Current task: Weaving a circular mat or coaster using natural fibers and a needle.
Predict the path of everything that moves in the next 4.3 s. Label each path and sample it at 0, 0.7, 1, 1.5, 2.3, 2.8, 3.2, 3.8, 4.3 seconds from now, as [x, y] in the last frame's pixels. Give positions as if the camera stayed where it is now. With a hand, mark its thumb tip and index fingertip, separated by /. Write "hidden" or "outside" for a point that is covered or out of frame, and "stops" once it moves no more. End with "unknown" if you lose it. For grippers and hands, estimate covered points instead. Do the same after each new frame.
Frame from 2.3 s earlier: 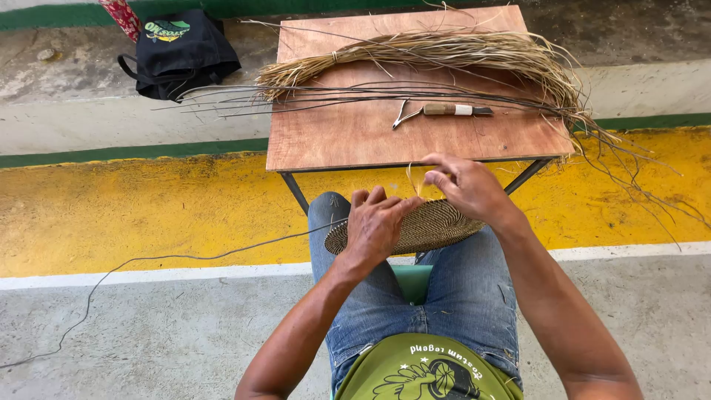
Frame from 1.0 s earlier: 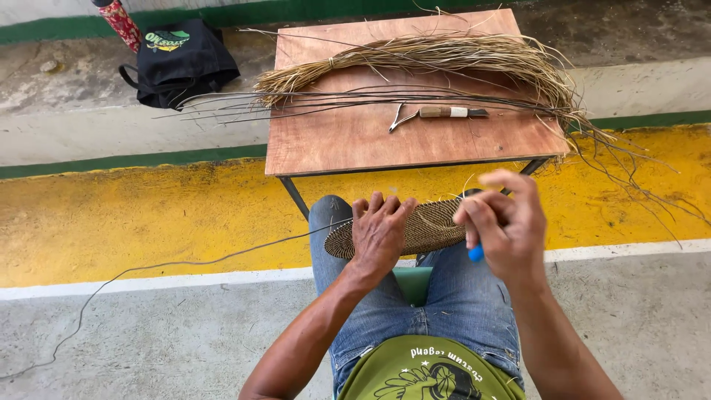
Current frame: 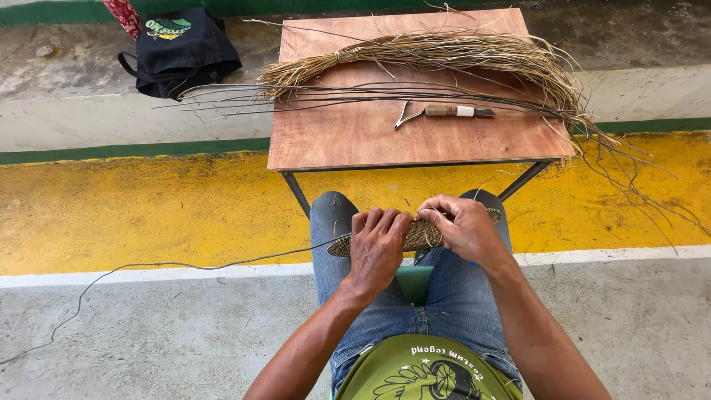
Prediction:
oval woven mat: [413, 236] [414, 226] [414, 224] [415, 223] [415, 229] [415, 230] [414, 224] [417, 222] [416, 215]
wooden-handled awl with blue tip: [447, 216] hidden hidden hidden hidden hidden hidden hidden [463, 325]
light fiber weaving strand: [423, 222] [429, 201] [427, 195] [429, 231] [420, 208] [411, 206] [428, 201] [420, 221] [411, 206]
long dark core strand: [167, 263] [165, 249] [162, 252] [161, 252] [162, 259] [161, 261] [162, 245] [165, 251] [170, 285]
left hand: [408, 226]/[409, 217] [414, 205]/[416, 199] [414, 204]/[415, 196] [415, 204]/[408, 202] [409, 216]/[410, 202] [408, 219]/[409, 210] [404, 206]/[412, 196] [412, 201]/[404, 200] [405, 197]/[397, 195]
right hand: [422, 213]/[418, 213] [449, 204]/[452, 191] [417, 217]/[420, 204] [452, 273]/[444, 265] [427, 193]/[426, 192] [423, 204]/[418, 205] [435, 207]/[438, 186] [425, 255]/[430, 248] [448, 278]/[444, 272]

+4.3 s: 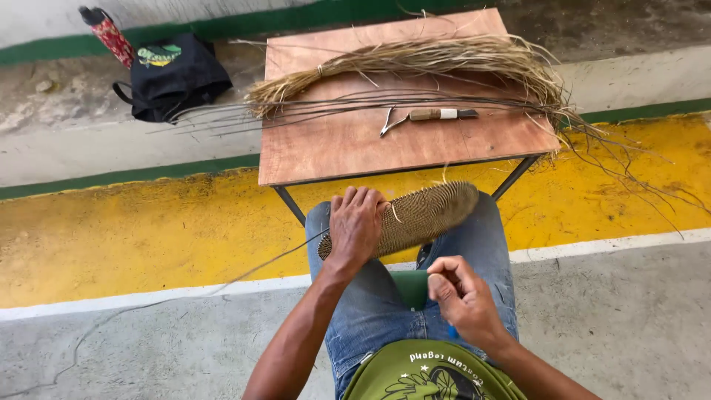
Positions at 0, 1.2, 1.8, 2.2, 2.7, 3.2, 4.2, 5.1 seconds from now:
oval woven mat: [400, 221] [407, 245] [405, 241] [405, 238] [402, 233] stops
wooden-handled awl with blue tip: [451, 327] [442, 254] [441, 247] [437, 239] [435, 219] [433, 221] [442, 182] [429, 194]
light fiber weaving strand: [394, 212] [408, 300] [410, 285] [403, 267] [400, 237] [398, 236] [409, 182] [401, 201]
long dark core strand: [161, 301] [159, 286] [161, 268] [153, 280] [156, 267] [165, 296] [152, 278] [151, 276]
left hand: [389, 204]/[381, 202] [388, 276]/[369, 282] [386, 251]/[366, 265] [393, 234]/[371, 241] [385, 217]/[382, 210] [386, 221]/[374, 221] [384, 208]/[382, 206] [383, 212]/[381, 209]
right hand: [434, 281]/[431, 275] [414, 249]/[414, 238] [415, 244]/[411, 235] [409, 235]/[405, 225] [408, 219]/[404, 213] [409, 218]/[410, 211] [416, 169]/[421, 152] [403, 187]/[403, 183]

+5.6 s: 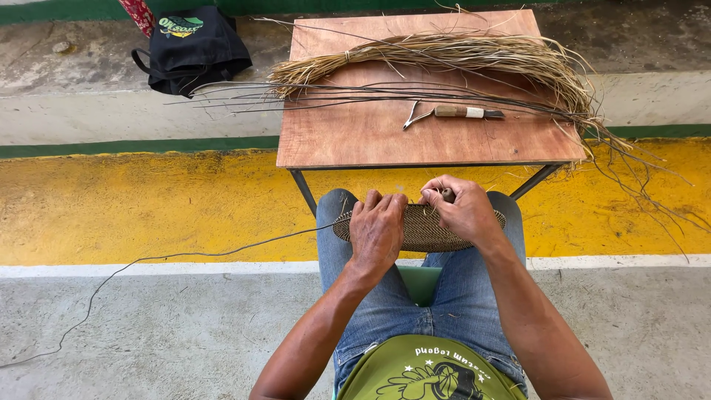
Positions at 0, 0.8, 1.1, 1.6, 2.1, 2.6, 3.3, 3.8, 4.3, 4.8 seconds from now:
wooden-handled awl with blue tip: [448, 196] [450, 206] [452, 207] [461, 216] [455, 227] [453, 184] [439, 221] [454, 232] [475, 221] [469, 195]
light fiber weaving strand: [424, 204] [426, 204] [423, 205] [434, 205] [432, 203] [430, 182] [422, 195] [425, 193] [437, 203] [434, 199]
long dark core strand: [167, 257] [172, 257] [174, 259] [176, 252] [174, 242] [173, 227] [169, 234] [171, 241] [169, 240] [170, 263]
left hand: [403, 207]/[402, 203] [403, 215]/[403, 206] [406, 214]/[404, 208] [409, 214]/[407, 210] [411, 208]/[414, 198] [411, 211]/[429, 197] [409, 206]/[425, 190] [408, 207]/[426, 192] [410, 211]/[425, 197] [407, 213]/[409, 203]
right hand: [427, 191]/[425, 189] [423, 199]/[418, 205] [425, 198]/[420, 206] [435, 218]/[430, 208] [428, 219]/[435, 201] [431, 184]/[433, 185] [426, 212]/[429, 199] [434, 217]/[444, 206] [445, 203]/[450, 197] [444, 181]/[450, 168]

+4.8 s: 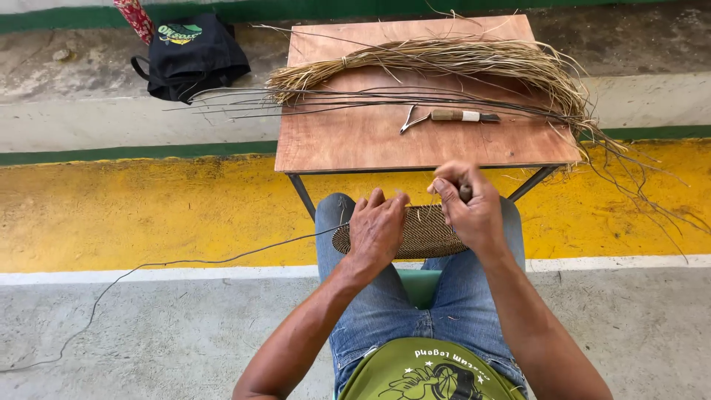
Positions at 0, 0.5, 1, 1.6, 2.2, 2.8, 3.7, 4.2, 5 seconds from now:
wooden-handled awl with blue tip: [464, 193] [451, 204] [451, 206] [454, 226] [454, 239] [433, 231] [434, 214] [448, 195] [441, 204]
light fiber weaving strand: [430, 198] [422, 206] [414, 204] [418, 224] [422, 212] [414, 211] [424, 190] [420, 187] [418, 207]
left hand: [404, 212]/[405, 202] [400, 218]/[407, 206] [403, 223]/[406, 208] [407, 224]/[400, 218] [403, 218]/[402, 215] [407, 209]/[402, 205] stops
right hand: [440, 180]/[446, 166] [427, 195]/[426, 188] [425, 202]/[418, 203] [425, 224]/[423, 216] [431, 222]/[437, 209] [410, 220]/[419, 206] [418, 200]/[423, 196] [427, 176]/[430, 165] [417, 198]/[416, 193]

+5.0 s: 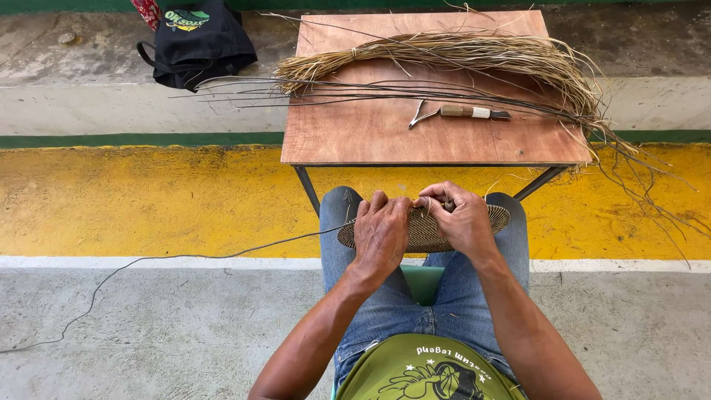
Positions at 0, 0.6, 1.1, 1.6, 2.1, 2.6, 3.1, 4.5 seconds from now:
wooden-handled awl with blue tip: [448, 206] [450, 215] [444, 209] hidden hidden hidden [438, 231] [442, 210]
right hand: [424, 199]/[423, 194] [421, 203]/[419, 209] [418, 204]/[417, 213] [415, 212]/[417, 205] [418, 210]/[419, 202] [418, 231]/[427, 212] [420, 218]/[426, 211] [421, 201]/[420, 192]

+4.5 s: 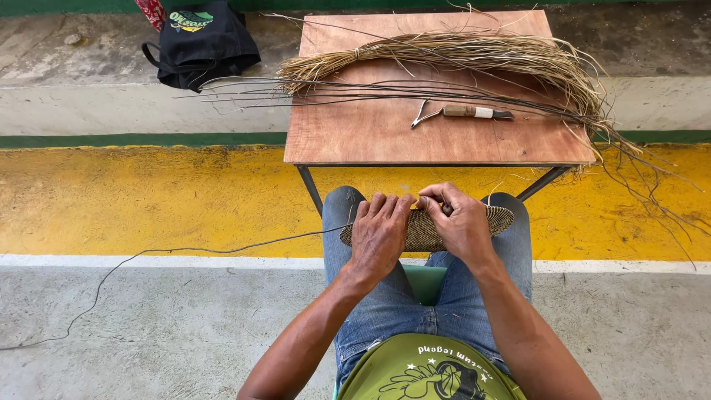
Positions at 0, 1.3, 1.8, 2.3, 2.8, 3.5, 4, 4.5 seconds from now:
oval woven mat: [425, 229] [425, 228] [426, 225] [427, 226] [430, 226] [433, 235] [432, 241] [429, 244]
wooden-handled awl with blue tip: [446, 209] [449, 215] hidden hidden hidden [476, 241] [453, 254] hidden
light fiber weaving strand: [420, 202] [416, 207] [415, 209] [418, 204] [415, 217] [420, 241] [425, 264] [419, 264]
long dark core strand: [169, 250] [171, 251] [168, 250] [169, 245] [169, 242] [175, 254] [177, 272] [166, 276]
left hand: [406, 215]/[410, 198] [408, 216]/[407, 205] [402, 212]/[402, 200] [403, 214]/[404, 204] [409, 215]/[405, 210] [404, 234]/[398, 229] [394, 259]/[391, 246] [386, 259]/[376, 255]
right hand: [424, 200]/[423, 191] [417, 203]/[414, 207] [414, 221]/[418, 208] [415, 220]/[417, 209] [414, 233]/[418, 221] [445, 230]/[449, 212] [429, 248]/[433, 236] [428, 248]/[431, 238]

